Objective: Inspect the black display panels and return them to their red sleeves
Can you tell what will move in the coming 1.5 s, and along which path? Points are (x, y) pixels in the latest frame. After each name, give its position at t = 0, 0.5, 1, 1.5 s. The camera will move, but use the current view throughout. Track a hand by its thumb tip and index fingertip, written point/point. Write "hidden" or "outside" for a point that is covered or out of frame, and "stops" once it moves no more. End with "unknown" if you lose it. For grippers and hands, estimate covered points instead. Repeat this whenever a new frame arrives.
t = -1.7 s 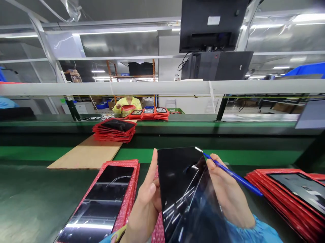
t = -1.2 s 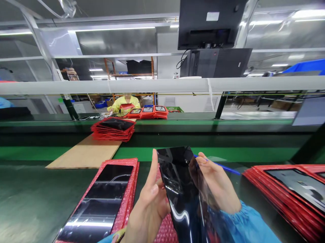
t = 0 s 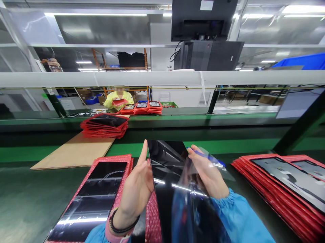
blue pen: (211, 159) (209, 167) (221, 184) (215, 188)
black display panel: (175, 193) (179, 200) (173, 199) (168, 199)
left hand: (148, 159)/(146, 142) (166, 166)/(156, 149) unknown
right hand: (189, 154)/(193, 147) (196, 158)/(198, 153) (205, 177)/(202, 171) (203, 185)/(202, 168)

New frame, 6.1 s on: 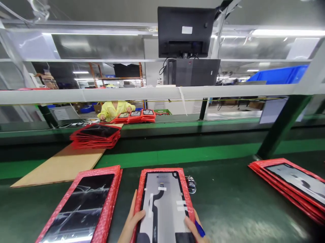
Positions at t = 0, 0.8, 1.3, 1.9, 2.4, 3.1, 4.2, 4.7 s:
blue pen: (200, 229) (204, 228) (234, 231) (197, 198) (203, 212) (231, 208) (207, 208) (214, 207)
black display panel: (164, 208) (163, 212) (166, 203) (155, 175) (152, 172) (154, 173) (155, 175) (156, 174)
red bubble-wrap sleeve: (186, 199) (195, 220) stops
stack of red-sleeved panels: (164, 216) (167, 226) stops
left hand: (143, 205)/(140, 191) (140, 204)/(139, 198) (158, 185)/(154, 168) (144, 154)/(136, 142) (140, 157)/(132, 145) (138, 157)/(128, 143) (142, 160)/(131, 145) (145, 161)/(133, 146)
right hand: (189, 217)/(184, 207) (187, 212)/(185, 200) (205, 198)/(197, 198) (180, 184)/(181, 184) (181, 186)/(190, 208) (204, 168)/(190, 166) (174, 201)/(172, 182) (180, 177)/(192, 188)

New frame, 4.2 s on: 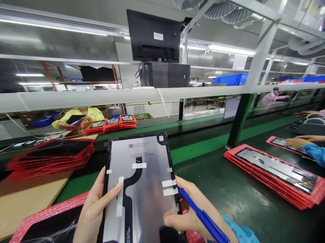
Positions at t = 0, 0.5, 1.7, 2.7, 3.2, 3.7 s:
blue pen: (203, 216) (210, 211) (207, 207) (209, 204) (201, 211) (190, 220)
black display panel: (141, 192) (143, 192) (144, 193) (158, 182) (171, 179) (137, 176)
left hand: (123, 177)/(107, 161) (126, 179)/(109, 161) (130, 183)/(108, 164) (163, 225)/(176, 225) (124, 174)/(121, 178) (82, 181)/(85, 173)
right hand: (167, 219)/(162, 196) (171, 186)/(185, 196) (172, 179)/(187, 195) (184, 199)/(170, 171) unknown

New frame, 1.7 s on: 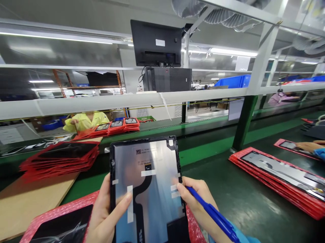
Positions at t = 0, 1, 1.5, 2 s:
blue pen: (211, 211) (213, 207) (204, 214) (193, 222)
black display panel: (148, 194) (161, 185) (174, 181) (141, 178)
left hand: (134, 185)/(114, 166) (167, 227)/(179, 226) (128, 176)/(126, 179) (90, 181)/(93, 174)
right hand: (175, 182)/(191, 198) (187, 202)/(173, 174) unknown

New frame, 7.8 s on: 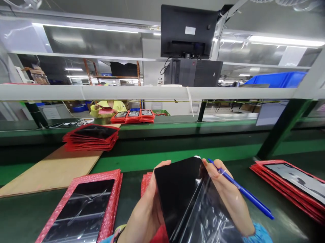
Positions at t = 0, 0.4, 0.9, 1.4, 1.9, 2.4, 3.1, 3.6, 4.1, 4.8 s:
blue pen: (241, 189) (243, 187) (237, 180) (224, 177) (218, 174) (208, 187) (205, 191) (212, 226) (221, 219) (233, 222)
black display panel: (185, 201) (184, 208) (185, 213) (190, 214) (190, 217) (169, 219) (169, 216) (167, 215) (128, 218) (70, 228)
red bubble-wrap sleeve: (148, 184) (148, 184) (148, 184) (148, 184) (148, 184) (148, 184) (148, 184) (210, 221) (167, 216) (102, 225)
left hand: (152, 176)/(164, 162) (156, 167)/(162, 157) (157, 161)/(164, 155) (156, 160)/(165, 155) (164, 169)/(162, 158) (151, 183)/(149, 177) (148, 183)/(146, 181) (150, 202)/(147, 199) (117, 195)/(116, 182) (78, 196)/(75, 187)
right hand: (212, 171)/(219, 172) (214, 165)/(218, 161) (210, 166)/(216, 161) (201, 168)/(205, 155) (202, 165)/(205, 152) (198, 176)/(195, 174) (197, 179)/(196, 176) (192, 202)/(189, 204) (202, 196)/(194, 190) (208, 198)/(200, 203)

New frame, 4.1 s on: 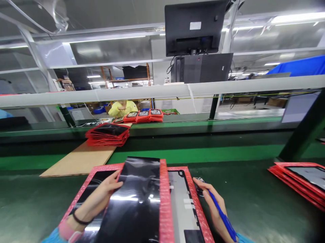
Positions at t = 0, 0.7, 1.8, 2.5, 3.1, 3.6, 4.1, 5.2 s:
blue pen: (221, 213) (231, 216) (219, 216) (258, 216) (209, 193) (187, 189) (189, 189) (200, 192)
black display panel: (133, 201) (90, 203) (97, 189) stops
black display panel: (183, 206) (183, 206) (170, 209) (173, 183) (162, 165) (152, 160) (156, 160) (159, 165)
red bubble-wrap sleeve: (165, 201) (113, 203) (118, 190) stops
left hand: (124, 181)/(124, 171) (95, 179)/(93, 172) (162, 198)/(163, 189) (159, 163)/(156, 150) (148, 152)/(140, 140) (146, 152)/(134, 141) (149, 151)/(139, 141) (145, 150)/(138, 140)
right hand: (203, 190)/(196, 184) (206, 191)/(200, 196) (186, 204)/(195, 216) (213, 176)/(204, 181) (188, 188)/(206, 153) (172, 189)/(188, 152) (177, 186)/(190, 154) (186, 190)/(195, 160)

